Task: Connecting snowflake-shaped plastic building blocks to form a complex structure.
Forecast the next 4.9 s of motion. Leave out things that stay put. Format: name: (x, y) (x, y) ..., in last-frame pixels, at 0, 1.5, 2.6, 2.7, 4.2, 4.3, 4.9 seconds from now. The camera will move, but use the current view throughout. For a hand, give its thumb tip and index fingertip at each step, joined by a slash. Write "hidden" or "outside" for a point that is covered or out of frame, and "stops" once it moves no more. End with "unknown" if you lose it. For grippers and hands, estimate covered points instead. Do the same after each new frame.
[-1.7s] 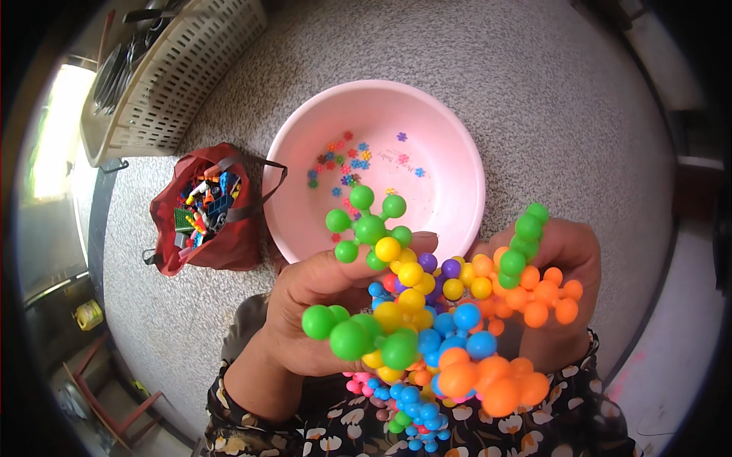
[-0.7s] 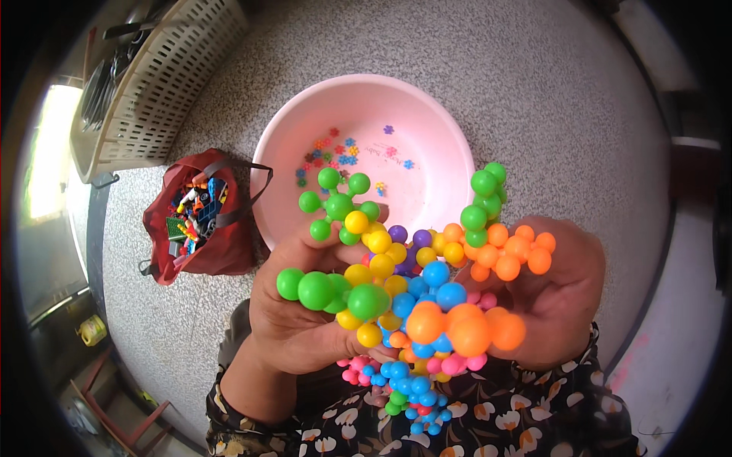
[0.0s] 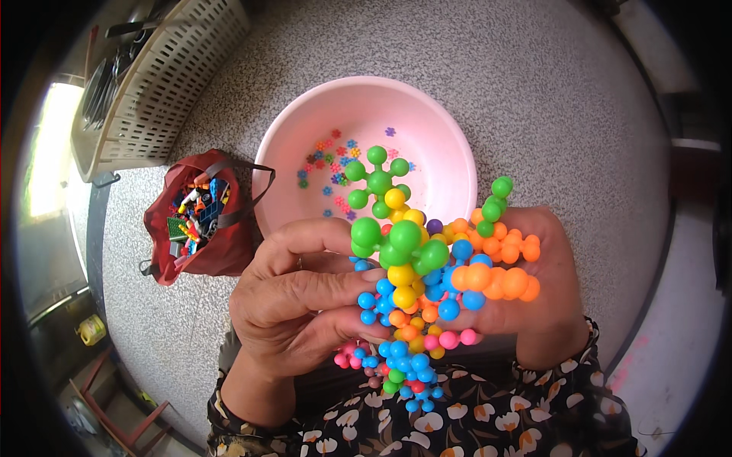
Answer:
multicolored snowflake block structure: (417, 286) (395, 281) (412, 270) (403, 270) (126, 285) (128, 281) (223, 288)
left hand: (391, 335)/(380, 279) (373, 319)/(363, 282) (268, 202)/(371, 182) (282, 220)/(391, 195) (180, 219)/(238, 183) (191, 215)/(252, 182) (145, 299)/(213, 236)
right hand: (454, 315)/(436, 263) (418, 294)/(409, 263) (479, 170)/(394, 180) (466, 174)/(394, 194) (348, 236)/(345, 235) (351, 238)/(349, 238) (357, 183)/(352, 175)

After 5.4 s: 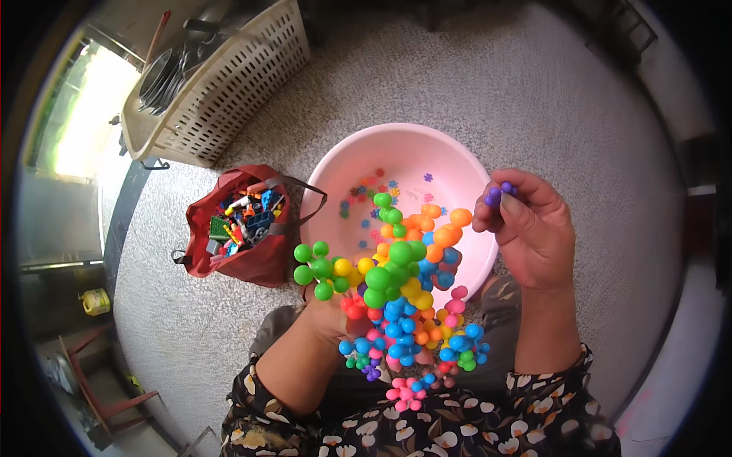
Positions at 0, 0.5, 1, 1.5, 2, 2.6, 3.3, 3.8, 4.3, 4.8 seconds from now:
multicolored snowflake block structure: (395, 297) (418, 294) (412, 295) (425, 292) (433, 293) (422, 306) (446, 293) (447, 286) (396, 314) (399, 313)
purple snowflake block: (499, 195) (525, 221) (514, 262) (503, 269) (504, 293) (496, 320) (477, 317) (468, 309) (525, 319) (469, 331)
joined blue and pink snowflake blocks: hidden hidden (360, 317) (379, 322) (380, 319) (365, 330) (398, 312) (397, 301) (336, 314) (342, 310)
left hand: (335, 239)/(408, 228) (391, 215)/(446, 227) (378, 244)/(431, 249) (351, 266)/(414, 251) (385, 292)/(410, 249) (402, 293)/(415, 260) (375, 348)/(429, 241) (373, 321)/(418, 243) (353, 317)/(390, 263) (373, 322)/(389, 287)
right hand: (503, 204)/(496, 172) (537, 224)/(531, 198) (529, 267)/(522, 234) (511, 280)/(509, 245) (512, 301)/(511, 265) (510, 338)/(520, 322) (471, 338)/(486, 334) (482, 325)/(489, 307) (523, 330)/(546, 319) (497, 342)/(496, 336)

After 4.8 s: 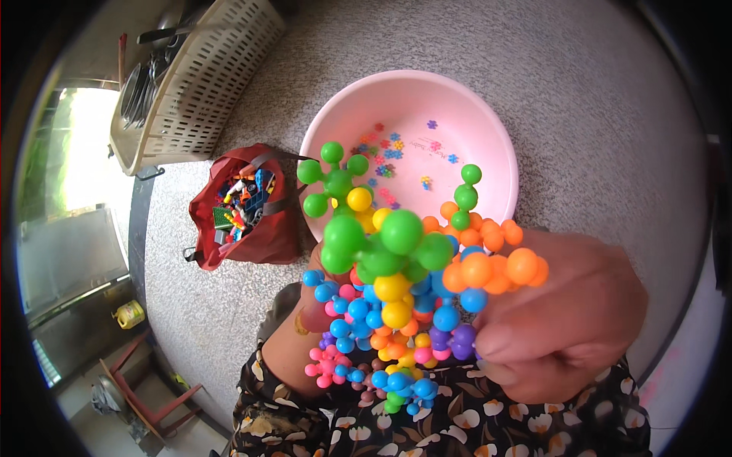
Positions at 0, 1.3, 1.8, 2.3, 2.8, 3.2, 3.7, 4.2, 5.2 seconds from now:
multicolored snowflake block structure: (395, 291) (426, 262) (416, 255) (414, 244) (404, 226) (405, 208) (419, 202) (414, 200) (362, 221)
purple snowflake block: (454, 340) (467, 292) (466, 275) (464, 251) (444, 223) (443, 187) hidden hidden hidden
joined blue and pink snowflake blocks: (327, 294) (364, 294) (357, 289) (360, 271) (352, 245) (357, 224) hidden hidden hidden
left hand: (362, 306)/(383, 259) (342, 359)/(399, 182) (339, 348)/(377, 218) (340, 322)/(371, 215) (361, 245)/(378, 181) (371, 259)/(370, 163) (399, 242)/(389, 169) (389, 238)/(387, 169) (366, 257)/(348, 176)
right hand: (497, 354)/(489, 355) (489, 309)/(496, 272) (489, 292)/(503, 264) (476, 270)/(485, 243) (463, 232)/(453, 210) (461, 203)/(456, 196) (463, 189)/(465, 184) (457, 191)/(460, 182) (406, 244)/(367, 196)

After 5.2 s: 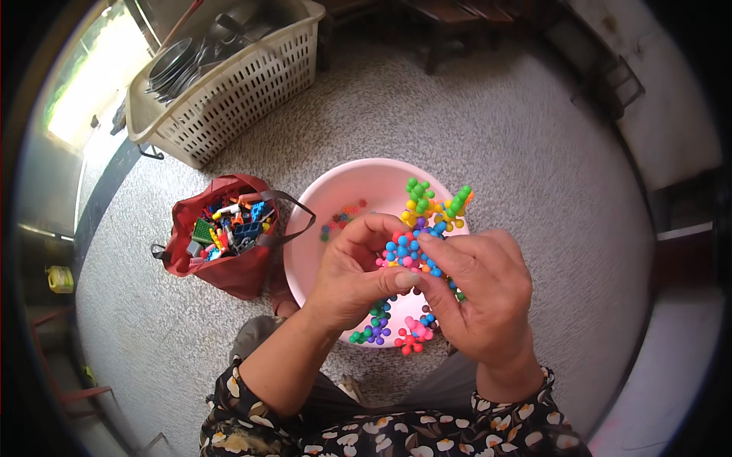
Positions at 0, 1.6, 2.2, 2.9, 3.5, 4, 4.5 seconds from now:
multicolored snowflake block structure: (414, 257) (409, 264) (407, 261) (387, 242) (409, 260) (434, 266) (430, 268)
joined blue and pink snowflake blocks: hidden hidden hidden (414, 248) (490, 238) (514, 230) (499, 237)
left hand: (414, 277)/(404, 231) (395, 218)/(406, 229) (412, 241)/(404, 233) (372, 223)/(379, 218) (389, 265)/(411, 237) (405, 280)/(429, 239) (425, 284)/(422, 239)
right hand: (433, 276)/(433, 241) (416, 271)/(414, 247) (405, 277)/(406, 272) (419, 260)/(412, 238) (497, 248)/(477, 227) (523, 243)/(508, 216) (507, 252)/(498, 206)

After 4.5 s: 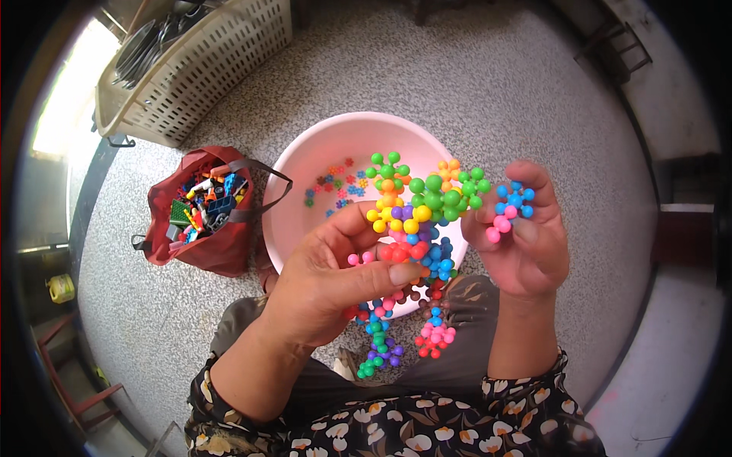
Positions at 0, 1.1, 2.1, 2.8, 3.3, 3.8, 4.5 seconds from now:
multicolored snowflake block structure: (414, 251) (404, 236) (395, 223) (393, 216) (389, 216) (394, 216) (319, 250)
joined blue and pink snowflake blocks: (509, 209) (475, 246) (446, 230) (443, 228) (433, 227) (436, 225) (291, 271)
left hand: (407, 275)/(405, 210) (421, 278)/(408, 207) (408, 250)/(389, 197) (408, 241)/(386, 197) (402, 240)/(385, 197) (399, 241)/(383, 197) (303, 251)/(344, 194)
right hand: (521, 231)/(508, 167) (474, 269)/(490, 226) (437, 241)/(447, 208) (433, 239)/(446, 208) (426, 238)/(438, 207) (424, 234)/(436, 204) (467, 182)/(458, 178)

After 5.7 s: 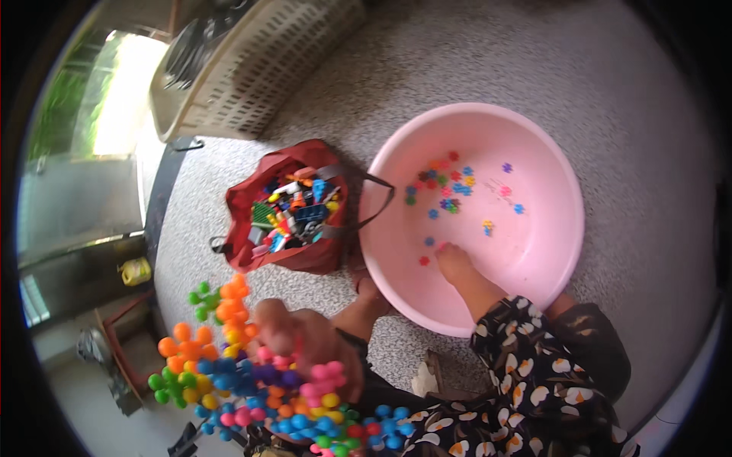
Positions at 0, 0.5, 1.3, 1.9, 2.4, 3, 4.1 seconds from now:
multicolored snowflake block structure: (263, 383) (364, 425) (569, 426) (614, 360) (595, 404) (586, 424) (586, 406)
purple snowflake block: (272, 370) (422, 430) (602, 391) hidden hidden hidden (562, 389)
joined blue and pink snowflake blocks: (226, 422) (316, 446) (499, 446) (622, 393) (616, 436) hidden (645, 390)
pink snowflake block: (441, 247) (468, 249) (634, 260) (652, 239) (631, 241) (611, 239) (695, 325)
left hand: (376, 293)/(412, 231) (369, 420)/(381, 324) (559, 421)/(596, 384) (597, 406)/(632, 317) (571, 429)/(621, 330) outside/(592, 388) (545, 456)/(593, 332)
right hand: (444, 260)/(443, 254) (465, 257)/(465, 253) (636, 272)/(636, 235) (658, 253)/(656, 219) (637, 249)/(634, 218) (615, 248)/(611, 220) (687, 334)/(707, 310)

